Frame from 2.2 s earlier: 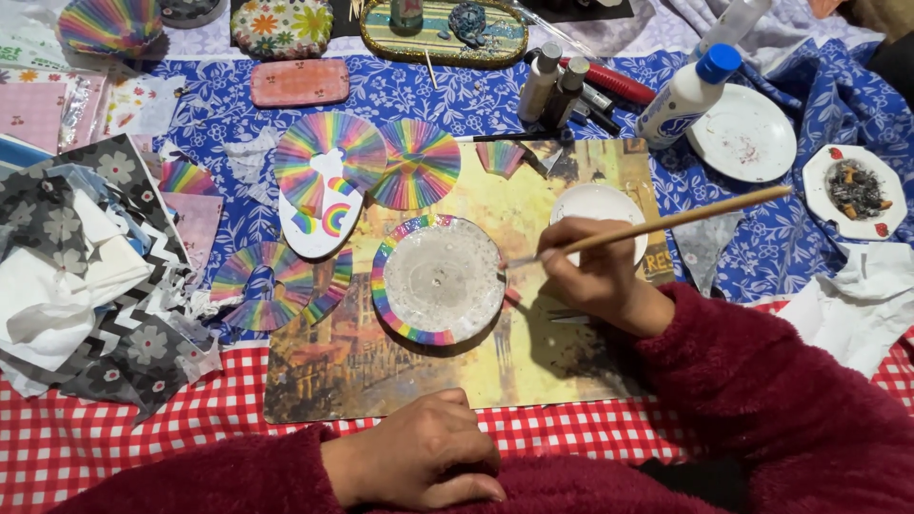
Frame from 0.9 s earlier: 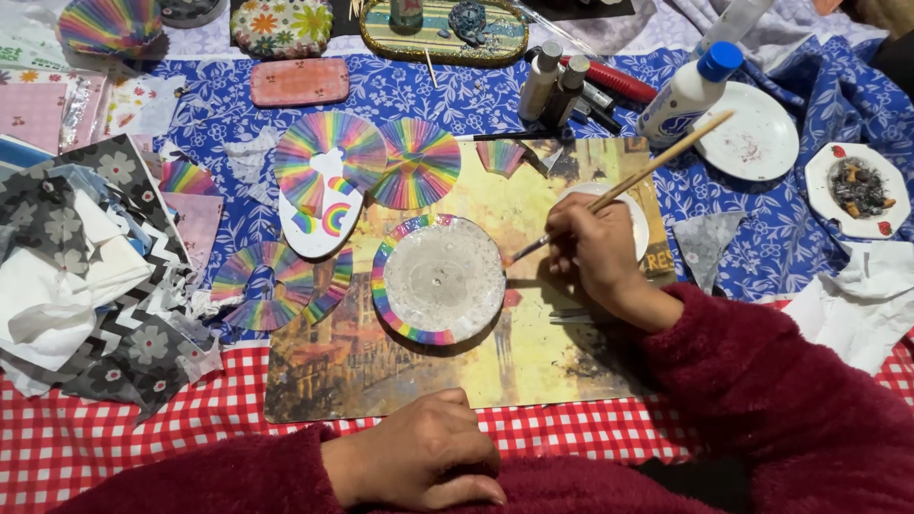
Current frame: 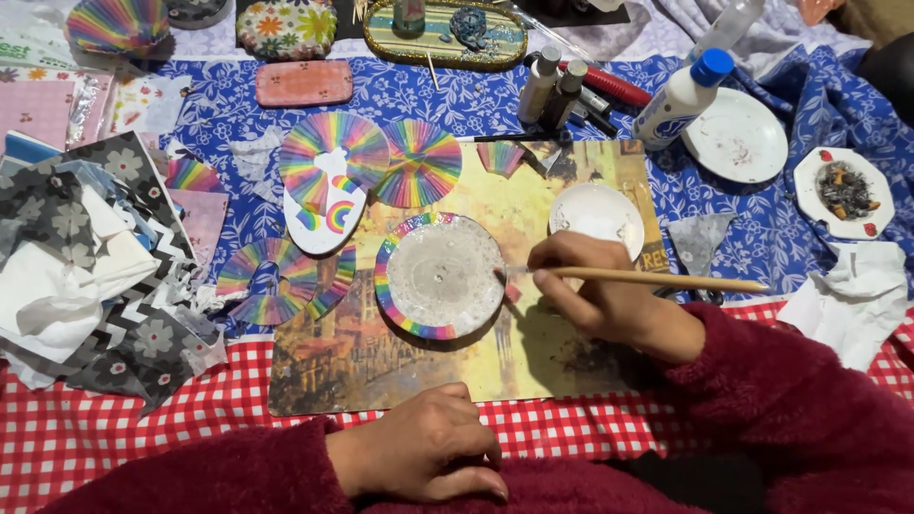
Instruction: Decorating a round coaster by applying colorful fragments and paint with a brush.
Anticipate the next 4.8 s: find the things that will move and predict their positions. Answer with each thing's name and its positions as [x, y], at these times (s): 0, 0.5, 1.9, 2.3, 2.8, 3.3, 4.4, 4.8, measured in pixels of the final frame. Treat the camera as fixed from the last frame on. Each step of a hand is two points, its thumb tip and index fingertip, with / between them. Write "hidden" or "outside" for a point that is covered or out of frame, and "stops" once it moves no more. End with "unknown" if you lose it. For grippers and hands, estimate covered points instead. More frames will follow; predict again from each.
wooden-handled paintbrush: [631, 278] [583, 313] [568, 277] [569, 266] [589, 323] [588, 430] [616, 395] [645, 353]
right hand: [539, 279]/[537, 276] [507, 306]/[508, 301] [508, 310]/[510, 301] [490, 307]/[492, 302] [499, 334]/[499, 328] [516, 384]/[504, 362] [547, 356]/[535, 338] [553, 319]/[549, 307]

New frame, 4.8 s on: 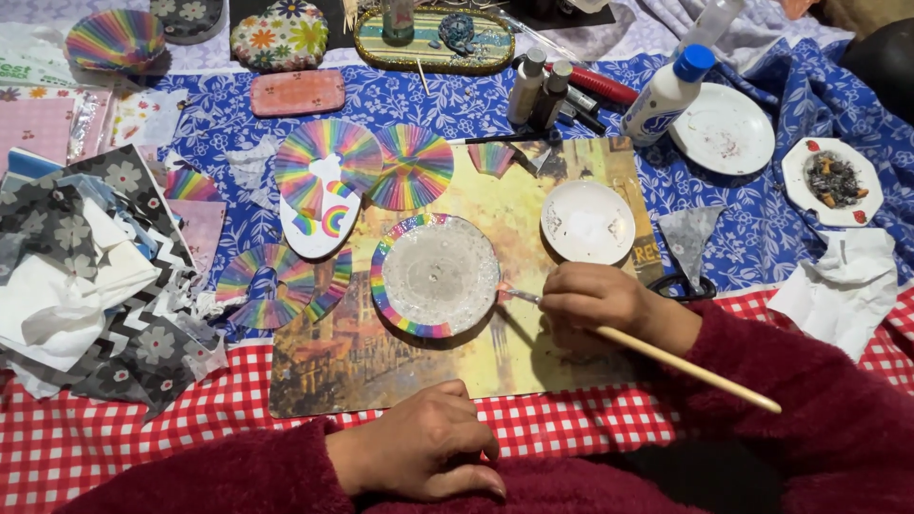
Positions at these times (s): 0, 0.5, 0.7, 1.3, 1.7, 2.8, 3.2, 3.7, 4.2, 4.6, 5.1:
wooden-handled paintbrush: [638, 347] [649, 297] [639, 290] [634, 243] [604, 258] [611, 281] [608, 198] [611, 204] [742, 163] [731, 185] [748, 198]
right hand: [547, 317]/[542, 304] [559, 293]/[550, 271] [549, 295]/[542, 271] [552, 254]/[543, 243] [533, 263]/[524, 250] [533, 278]/[524, 264] [550, 221]/[541, 227] [549, 226]/[538, 231] [633, 192]/[623, 198] [641, 202]/[634, 204] [672, 203]/[671, 207]

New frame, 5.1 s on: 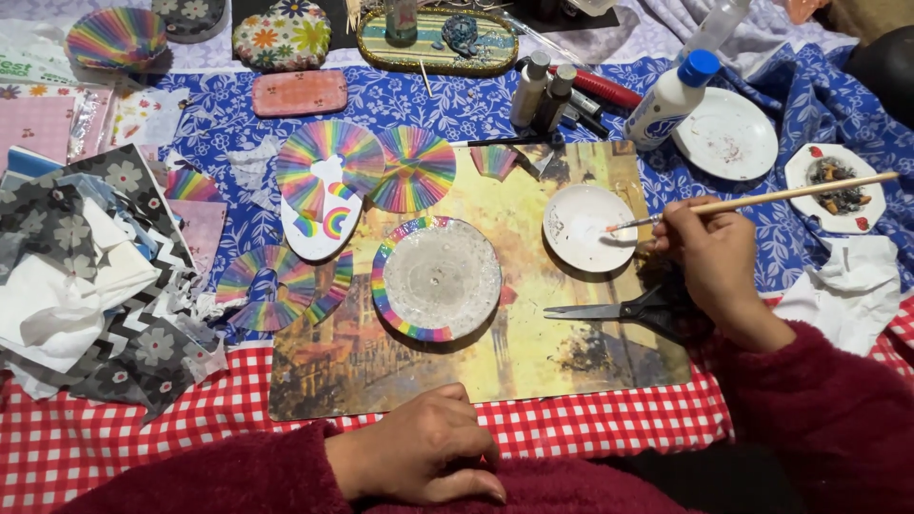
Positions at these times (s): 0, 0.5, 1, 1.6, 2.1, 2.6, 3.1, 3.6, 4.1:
wooden-handled paintbrush: [751, 201] [774, 238] [621, 232] [623, 203] [618, 233] [571, 208] [599, 240] [629, 229] [630, 250]
right hand: [675, 206]/[674, 210] [702, 207]/[693, 197] [562, 241]/[556, 242] [557, 217]/[552, 218] [536, 244]/[531, 238] [506, 240]/[504, 234] [521, 247]/[525, 240] [564, 244]/[556, 247] [559, 266]/[553, 267]

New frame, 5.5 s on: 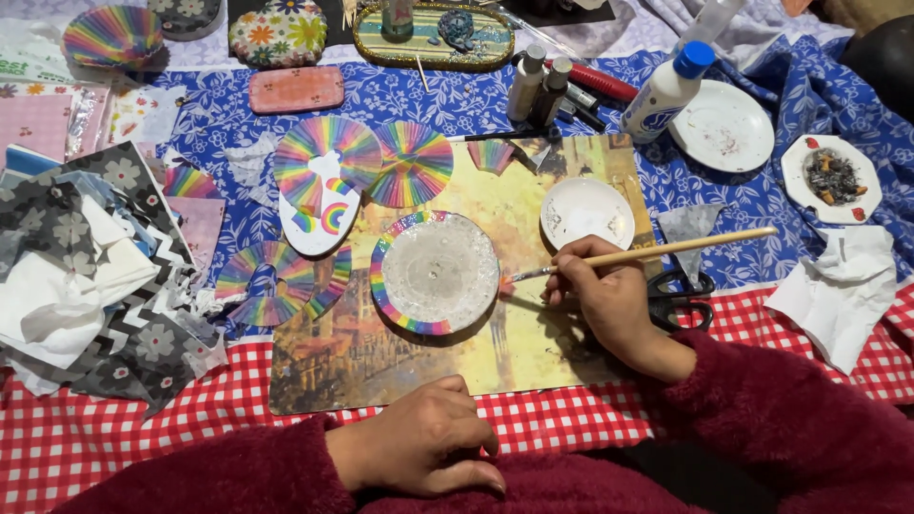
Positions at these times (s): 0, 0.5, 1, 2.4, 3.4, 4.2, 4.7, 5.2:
wooden-handled paintbrush: [638, 254] [635, 268] [626, 342] [629, 300] [529, 332] [554, 317] [562, 295] [561, 298]
curved rainbow paper strip: [334, 284] [334, 284] [334, 284] [334, 280] [463, 328] [482, 319] [486, 298] [485, 300]
left hand: [497, 493]/[481, 460] [497, 492]/[478, 460] [496, 491]/[478, 460] [332, 305]/[313, 280] [441, 333]/[440, 329] [475, 423]/[437, 421] [458, 374]/[453, 341] [465, 381]/[452, 361]
right hand: [560, 260]/[552, 264] [551, 278]/[544, 282] [522, 329]/[526, 320] [568, 287]/[573, 265] [490, 324]/[503, 311] [508, 314]/[525, 291] [513, 295]/[538, 274] [511, 297]/[535, 278]

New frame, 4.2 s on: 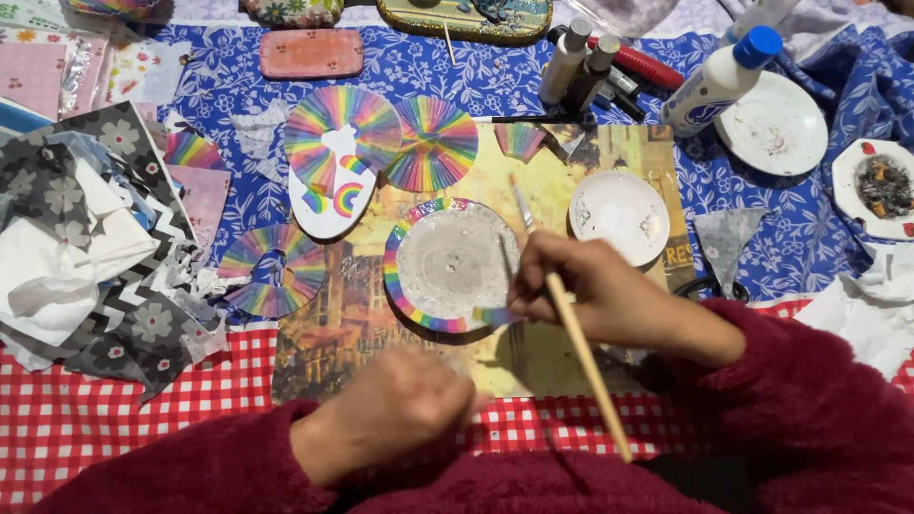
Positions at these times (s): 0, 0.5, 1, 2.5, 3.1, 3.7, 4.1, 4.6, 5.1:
wooden-handled paintbrush: [568, 317] [578, 294] [577, 298] [529, 319] [526, 315] [528, 311] [538, 301] [543, 287] [540, 283]
curved rainbow paper strip: [494, 316] [499, 294] [499, 296] [482, 325] [482, 323] [482, 322] [488, 316] [495, 312] [497, 310]
left hand: [479, 420]/[441, 416] [464, 368]/[460, 335] [471, 376]/[458, 355] [466, 417]/[456, 381] [467, 420]/[456, 382] [469, 413]/[452, 381] stops
right hand: [521, 310]/[540, 288] [527, 291]/[555, 271] [525, 293]/[552, 275] [499, 326]/[511, 302] [495, 326]/[508, 302] [498, 319]/[516, 299] [504, 303]/[522, 282] [513, 282]/[530, 262] [511, 279]/[529, 257]

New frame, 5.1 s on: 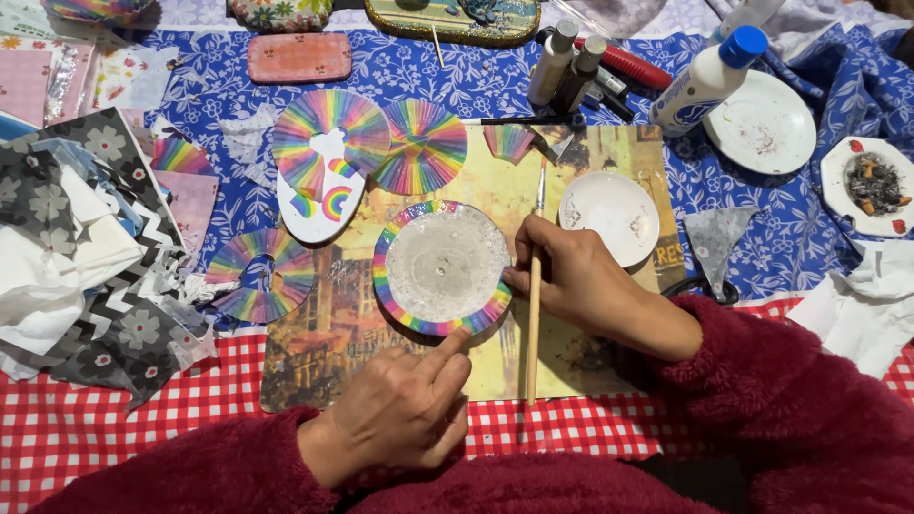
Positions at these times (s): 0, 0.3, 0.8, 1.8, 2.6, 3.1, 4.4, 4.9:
wooden-handled paintbrush: [536, 281] [538, 277] [533, 276] [542, 338] [544, 328] [557, 314] [632, 206] [618, 216]
left hand: [459, 410]/[448, 378] [459, 410]/[448, 375] [458, 411]/[450, 374] [460, 411]/[450, 374] [457, 409]/[449, 370] [457, 407]/[451, 369] [456, 397]/[450, 356] [456, 397]/[449, 357]
right hand: [507, 277]/[524, 256] [514, 266]/[531, 248] [501, 274]/[526, 249] [526, 331]/[509, 275] [544, 321]/[511, 268] [527, 290]/[529, 265] [535, 250]/[540, 253] [528, 254]/[535, 257]

